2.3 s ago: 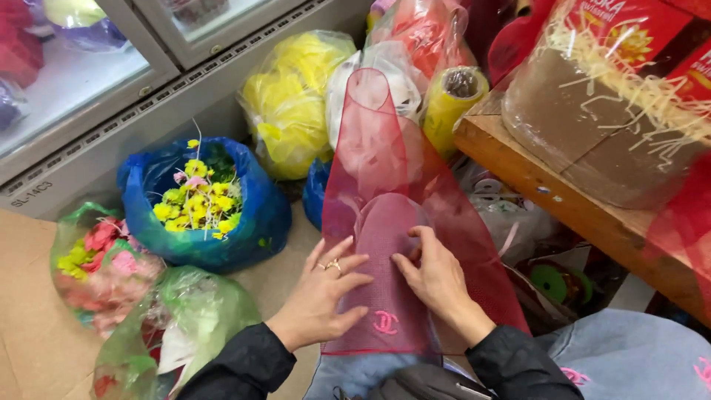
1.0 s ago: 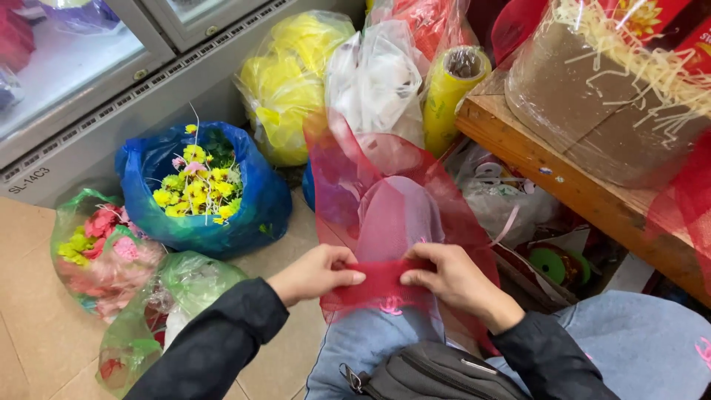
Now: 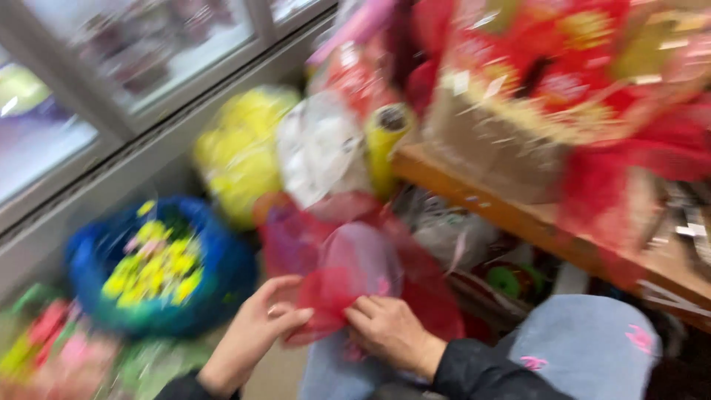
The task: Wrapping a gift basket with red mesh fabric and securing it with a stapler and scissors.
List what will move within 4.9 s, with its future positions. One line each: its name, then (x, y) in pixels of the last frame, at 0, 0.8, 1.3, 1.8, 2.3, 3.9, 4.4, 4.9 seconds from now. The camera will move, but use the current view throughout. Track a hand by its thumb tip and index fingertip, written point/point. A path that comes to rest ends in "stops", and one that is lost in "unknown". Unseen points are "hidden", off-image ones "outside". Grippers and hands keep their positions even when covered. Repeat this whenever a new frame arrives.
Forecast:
cellophane-wrapped wicker gift basket: (544, 78) (544, 78) (544, 78) (544, 78) (544, 78) hidden hidden (594, 44)
red mesh fabric: (350, 278) (477, 160) (483, 149) (481, 144) (485, 141) (496, 158) stops
chrome staple gun: (678, 222) (678, 222) (678, 222) (678, 222) (678, 222) (564, 205) (607, 241) (701, 222)
left hand: (309, 310)/(301, 284) (510, 208)/(527, 192) (541, 170)/(550, 154) (540, 171)/(547, 158) (541, 171)/(551, 150) unknown
right hand: (348, 331)/(355, 320) (554, 184)/(554, 178) (568, 179)/(566, 182) (610, 206)/(605, 204) (677, 208)/(703, 226) (533, 201)/(552, 219) (590, 246)/(589, 248) (675, 223)/outside

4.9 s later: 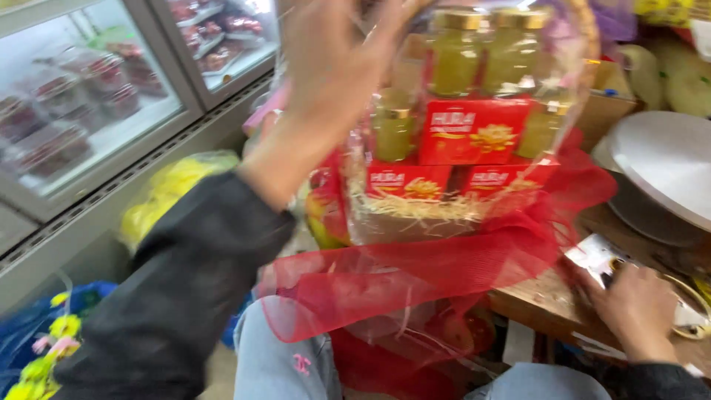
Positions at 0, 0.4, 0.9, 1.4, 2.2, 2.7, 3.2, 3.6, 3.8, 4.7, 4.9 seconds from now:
red mesh fabric: (400, 283) (400, 283) (382, 256) (363, 260) (376, 257) (375, 254) (388, 274) (405, 262) (411, 261) (431, 264) (441, 274)
chrome staple gun: (605, 267) (621, 280) stops
left hand: (355, 7)/outside (271, 292)/(276, 241) (271, 293)/(297, 267) (295, 284)/(286, 276) (358, 299)/(323, 252) (337, 264)/(339, 256) (390, 296)/(395, 276) (414, 264)/(423, 255) (423, 261)/(429, 252) (433, 244)/(429, 240) (433, 244)/(429, 243)
right hand: (583, 272)/(631, 286) (370, 362)/(366, 357) (318, 291)/(303, 280) (392, 302)/(390, 292) (364, 259)/(397, 234) (427, 279)/(444, 262) (440, 280)/(448, 238) (439, 271)/(446, 235) (451, 257)/(450, 231) (522, 284)/(534, 255) (582, 309)/(636, 290)

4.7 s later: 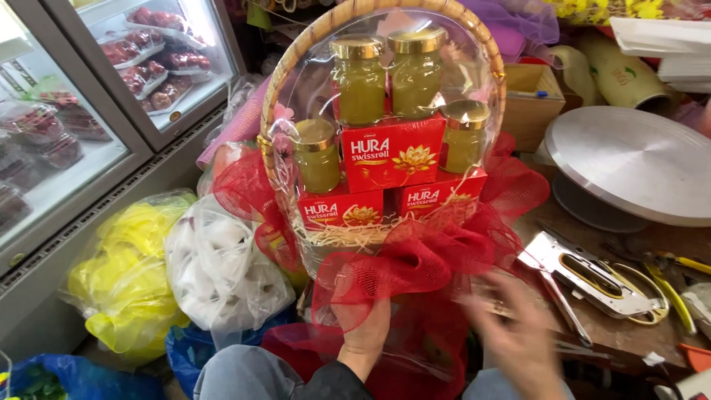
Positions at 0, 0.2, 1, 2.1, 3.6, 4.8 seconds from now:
red mesh fabric: (389, 289) (399, 300) (393, 295) (383, 298) (380, 332) (387, 324)
chrome staple gun: (578, 278) (578, 278) (446, 335) (471, 321) (512, 339) (449, 350)
left hand: (383, 271)/(378, 268) (384, 271)/(379, 270) (386, 272)/(373, 263) (392, 294)/(373, 269) (383, 296)/(367, 274) (364, 301)/(367, 261)
right hand: (474, 301)/(482, 269) (541, 315)/(589, 288) (439, 376)/(449, 346) (457, 339)/(475, 305) (361, 231)/(324, 235) (443, 375)/(456, 330)

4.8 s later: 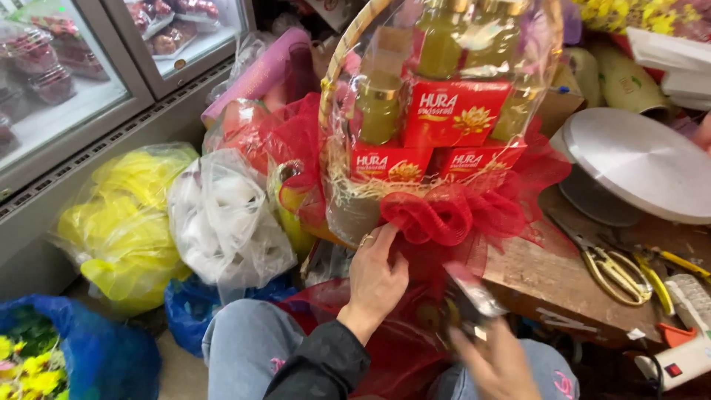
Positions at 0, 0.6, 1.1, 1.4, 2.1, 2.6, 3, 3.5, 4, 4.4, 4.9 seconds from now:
cellophane-wrapped wicker gift basket: (442, 122) (442, 122) (442, 122) (442, 122) (442, 122) (442, 122) (447, 115) (444, 137) stops
red mesh fabric: (428, 272) (394, 272) (382, 270) (377, 275) (385, 261) (418, 268) (418, 268) (418, 268) (401, 313) (411, 321) (416, 320)
chrome staple gun: (469, 306) (423, 261) (413, 254) (398, 245) (425, 266) (585, 283) stops
left hand: (397, 255)/(403, 218) (380, 243)/(378, 222) (370, 215)/(367, 213) (370, 215)/(368, 216) (363, 213)/(359, 211) (353, 182)/(297, 150) (358, 202)/(315, 168) (332, 251)/(326, 241) (388, 308)/(385, 290) (387, 341)/(396, 322) (408, 332)/(407, 317)
right hand: (459, 328)/(471, 291) (405, 268)/(412, 274) (396, 270)/(411, 265) (387, 262)/(401, 246) (413, 289)/(426, 270) (548, 203)/(551, 196) (507, 179)/(506, 176) (551, 282)/(561, 271) (441, 301)/(448, 288) (435, 325)/(449, 303) (437, 331)/(431, 321)

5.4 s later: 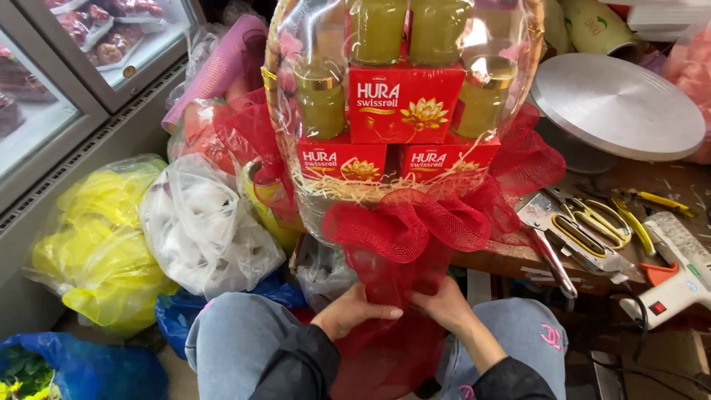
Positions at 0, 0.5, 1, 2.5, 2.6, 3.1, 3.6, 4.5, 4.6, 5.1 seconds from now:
red mesh fabric: (400, 306) (400, 304) (394, 297) (383, 308) (383, 309) (381, 313) (384, 316) (385, 303) (376, 338) (276, 324)
gold-handled scissors: (592, 217) (592, 217) (592, 217) (469, 293) (473, 292) (457, 292) (458, 295) (433, 317) (450, 323) (591, 237)
left hand: (400, 313)/(403, 287) (404, 295)/(398, 266) (396, 271)/(393, 263) (396, 275)/(394, 266) (397, 277)/(394, 266) (398, 287)/(396, 273) (396, 295)/(397, 279) (397, 320)/(396, 283) (393, 324)/(393, 313) (248, 240)/(249, 232)
right hand: (410, 294)/(404, 287) (401, 299)/(398, 290) (560, 226)/(558, 215) (470, 330)/(485, 279) (473, 325)/(491, 282) (459, 324)/(474, 284) (461, 328)/(464, 286) (432, 336)/(438, 305) (457, 335)/(463, 323) (587, 246)/(619, 240)

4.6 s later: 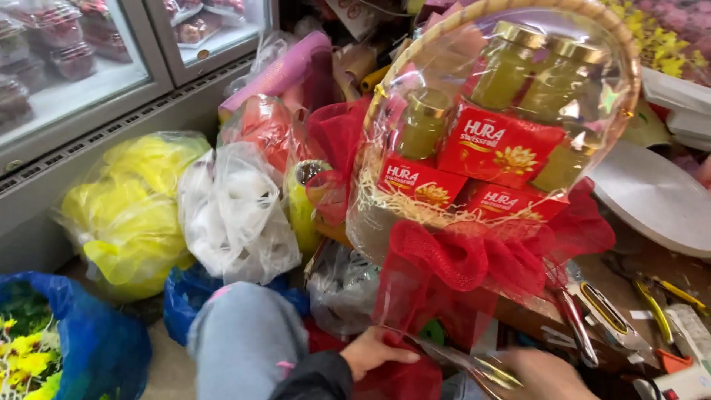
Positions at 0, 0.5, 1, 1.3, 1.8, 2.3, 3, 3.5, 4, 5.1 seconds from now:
cellophane-wrapped wicker gift basket: (489, 150) (489, 150) (483, 135) (481, 150) (418, 201) stops
red mesh fabric: (405, 367) (312, 328) (328, 275) (349, 290) (244, 344) (313, 327) (281, 334) (251, 373) (244, 367) (252, 384)
gold-handled scissors: (480, 370) (616, 319) (617, 289) (617, 289) hidden hidden hidden hidden hidden hidden
left hand: (417, 358)/(416, 347) (298, 239)/(298, 232) (365, 221)/(366, 195) (380, 244)/(381, 206) (307, 306)/(375, 161) (172, 355)/(217, 359) (222, 297)/(215, 277) outside/(187, 383) outside outside
right hand: (481, 384)/(485, 374) (609, 327)/(640, 329) (496, 327)/(499, 305) (577, 239)/(582, 221) (431, 283)/(412, 269) outside (347, 337)/(345, 293) outside/(279, 364) outside/(276, 378) outside/(270, 389)

